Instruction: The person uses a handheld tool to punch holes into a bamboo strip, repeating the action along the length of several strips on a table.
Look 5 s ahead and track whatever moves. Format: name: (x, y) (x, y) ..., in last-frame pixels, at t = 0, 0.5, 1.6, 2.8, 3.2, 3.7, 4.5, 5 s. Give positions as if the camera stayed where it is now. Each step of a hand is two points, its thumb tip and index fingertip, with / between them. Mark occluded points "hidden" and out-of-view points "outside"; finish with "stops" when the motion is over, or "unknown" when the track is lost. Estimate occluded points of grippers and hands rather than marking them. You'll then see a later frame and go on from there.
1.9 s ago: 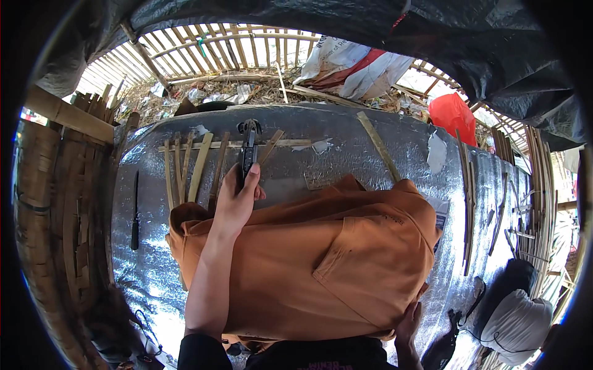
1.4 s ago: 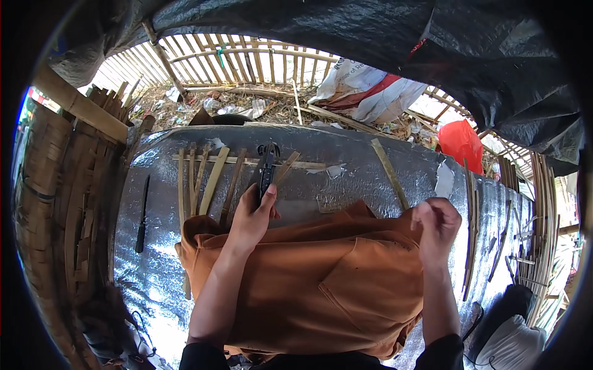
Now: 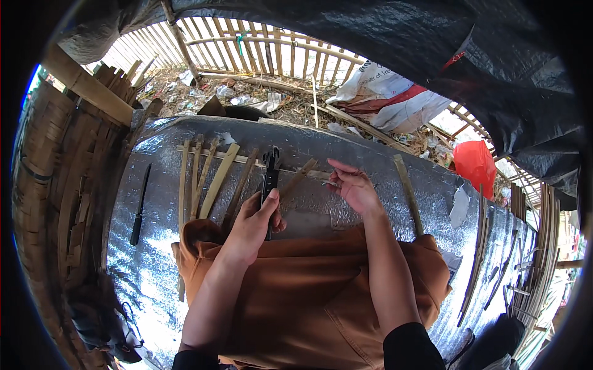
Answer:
small metal nail: (329, 183) (329, 183) (344, 183) hidden hidden hidden hidden hidden
right hand: (341, 171)/(331, 164) (341, 173)/(333, 168) (349, 159)/(349, 161) (335, 173)/(334, 169) stops

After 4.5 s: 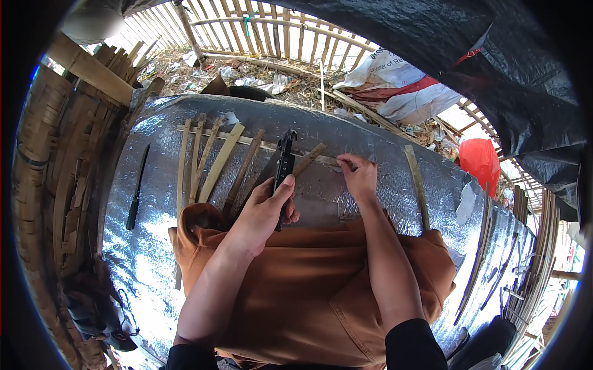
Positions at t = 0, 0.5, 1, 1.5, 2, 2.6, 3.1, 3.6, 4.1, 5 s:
black multi-tool hammer: (284, 167) (285, 168) (286, 168) (286, 168) (286, 167) (290, 169) (323, 194) (317, 211) (317, 211) (376, 182)
right hand: (340, 161)/(340, 157) (341, 160)/(341, 156) (341, 160)/(341, 156) (341, 161)/(343, 156) (341, 160)/(342, 157) (340, 161)/(341, 158) (363, 150)/(365, 150) (348, 159)/(349, 154) (342, 168)/(341, 163) (368, 182)/(365, 191)

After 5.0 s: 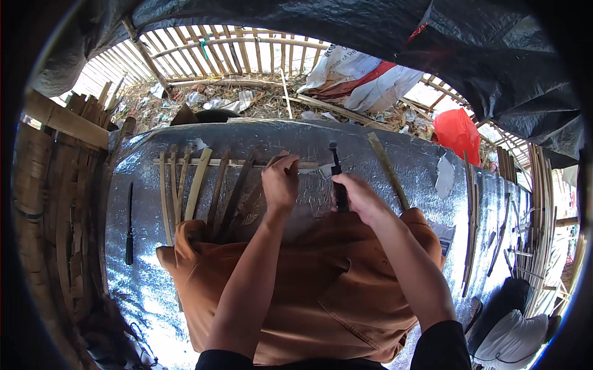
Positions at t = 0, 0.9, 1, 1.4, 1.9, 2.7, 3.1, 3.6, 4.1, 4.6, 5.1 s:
black multi-tool hammer: (337, 176) (373, 162) (372, 163) (369, 163) (367, 164) (363, 165) (361, 165) (359, 166) stops
right hand: (334, 177)/(333, 186) (366, 161)/(359, 167) (366, 161)/(358, 166) (364, 161)/(354, 167) (360, 162)/(350, 168) (357, 162)/(349, 168) (355, 164)/(348, 170) (352, 165)/(346, 170) stops

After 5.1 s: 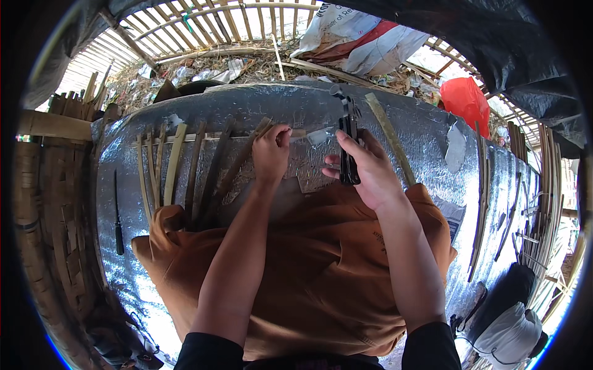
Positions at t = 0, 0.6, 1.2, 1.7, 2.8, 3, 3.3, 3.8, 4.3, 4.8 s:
black multi-tool hammer: (348, 137) (312, 132) (306, 142) (307, 144) (306, 142) (307, 146) (308, 139) stops
right hand: (342, 128)/(341, 136) (312, 147)/(322, 131) (309, 157)/(318, 136) (310, 160)/(318, 139) (309, 156)/(316, 135) stops

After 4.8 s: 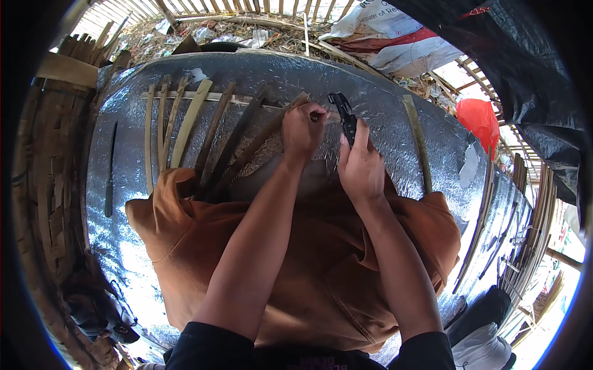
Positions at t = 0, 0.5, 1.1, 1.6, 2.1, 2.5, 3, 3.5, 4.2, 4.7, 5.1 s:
black multi-tool hammer: (347, 122) (339, 130) (343, 131) (374, 118) (372, 114) (369, 114) (362, 117) (364, 115) (362, 116) stops
right hand: (343, 142)/(356, 122) (341, 147)/(350, 127) (343, 147)/(354, 128) (366, 131)/(378, 119) (365, 125)/(379, 112) (362, 127)/(375, 113) (357, 129)/(369, 118) (358, 128)/(371, 118) (355, 128)/(367, 118) stops

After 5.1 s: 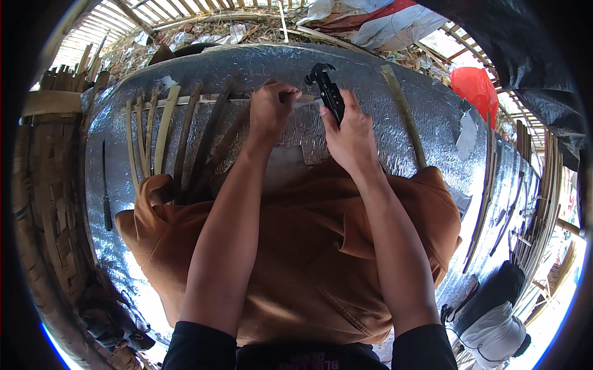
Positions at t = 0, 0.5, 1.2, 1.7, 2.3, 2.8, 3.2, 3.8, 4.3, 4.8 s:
black multi-tool hammer: (331, 94) (318, 107) (320, 104) (312, 112) (322, 99) (312, 110) (322, 99) (315, 112) (318, 108) (318, 103)
right hand: (325, 108)/(336, 94) (319, 122)/(331, 103) (317, 123)/(329, 101) (315, 128)/(325, 105) (318, 121)/(333, 99) (313, 125)/(328, 103) (315, 122)/(330, 98) (313, 129)/(325, 105) (315, 129)/(328, 105) (313, 125)/(326, 99)

